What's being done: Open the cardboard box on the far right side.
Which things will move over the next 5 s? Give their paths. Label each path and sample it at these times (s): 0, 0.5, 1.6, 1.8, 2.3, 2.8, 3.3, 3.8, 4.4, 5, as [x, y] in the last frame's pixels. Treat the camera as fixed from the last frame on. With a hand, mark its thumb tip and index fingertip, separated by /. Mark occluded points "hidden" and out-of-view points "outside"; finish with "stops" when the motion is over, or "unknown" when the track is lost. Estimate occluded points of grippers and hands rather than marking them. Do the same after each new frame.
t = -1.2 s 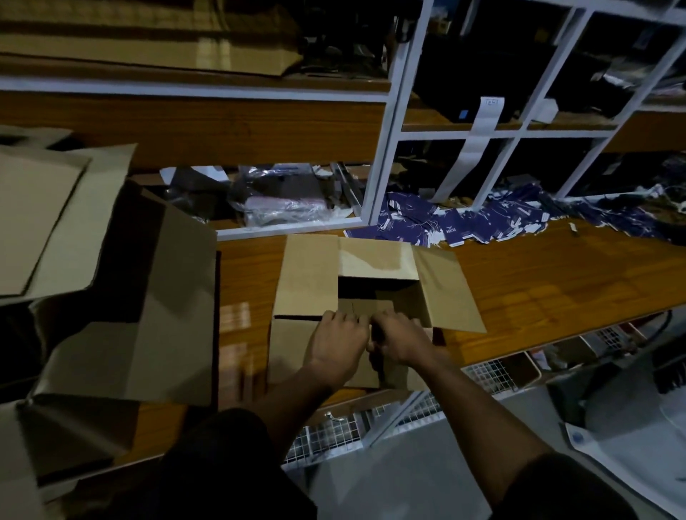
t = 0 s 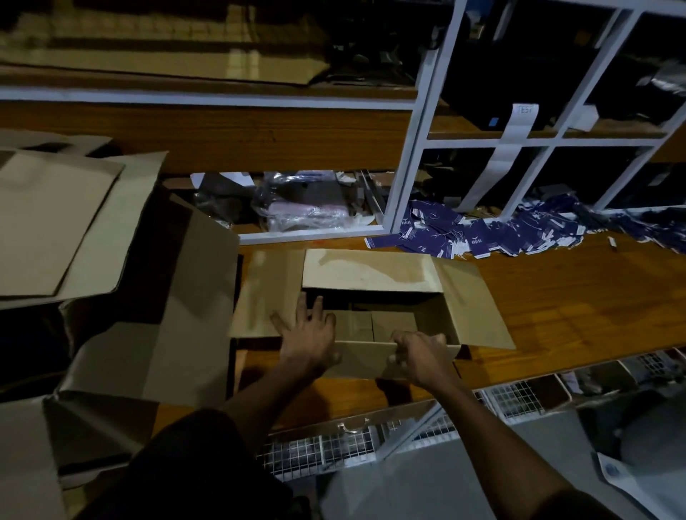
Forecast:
small brown cardboard box: [373, 316] [376, 316] [364, 309] [363, 310] [366, 313] [366, 309] [367, 312] [386, 336] [407, 227] outside
left hand: [342, 353]/[327, 311] [340, 347]/[324, 341] [342, 275]/[337, 238] [324, 273]/[326, 235] [316, 259]/[325, 248] [324, 265]/[327, 249] [356, 353]/[349, 336] [345, 394]/[368, 333] [326, 340]/[352, 224] outside
right hand: [391, 359]/[393, 355] [396, 354]/[393, 350] [362, 280]/[371, 239] [360, 273]/[363, 242] [359, 257]/[363, 258] [361, 278]/[368, 260] [360, 356]/[376, 353] [391, 368]/[400, 359] [398, 294]/[422, 268] outside

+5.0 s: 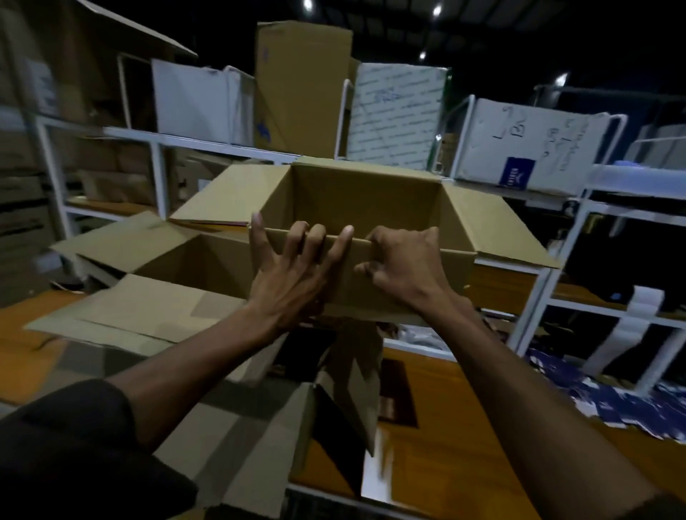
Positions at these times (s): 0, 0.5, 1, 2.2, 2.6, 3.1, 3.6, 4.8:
small brown cardboard box: [364, 234] [216, 214] [198, 224] [196, 247] [190, 255] [194, 265] [189, 272] [194, 275]
left hand: [321, 304]/[337, 223] [191, 277]/[191, 204] [175, 277]/[175, 213] [149, 325]/[176, 248] [123, 315]/[173, 254] [169, 282]/[189, 266] [181, 285]/[196, 276] [191, 274]/[200, 260]
right hand: [358, 258]/[367, 243] [205, 227]/[213, 218] [189, 229]/[196, 225] [171, 268]/[186, 268] [171, 260]/[187, 270] [186, 269]/[197, 274] [168, 317]/[187, 295] [214, 267]/[225, 268]

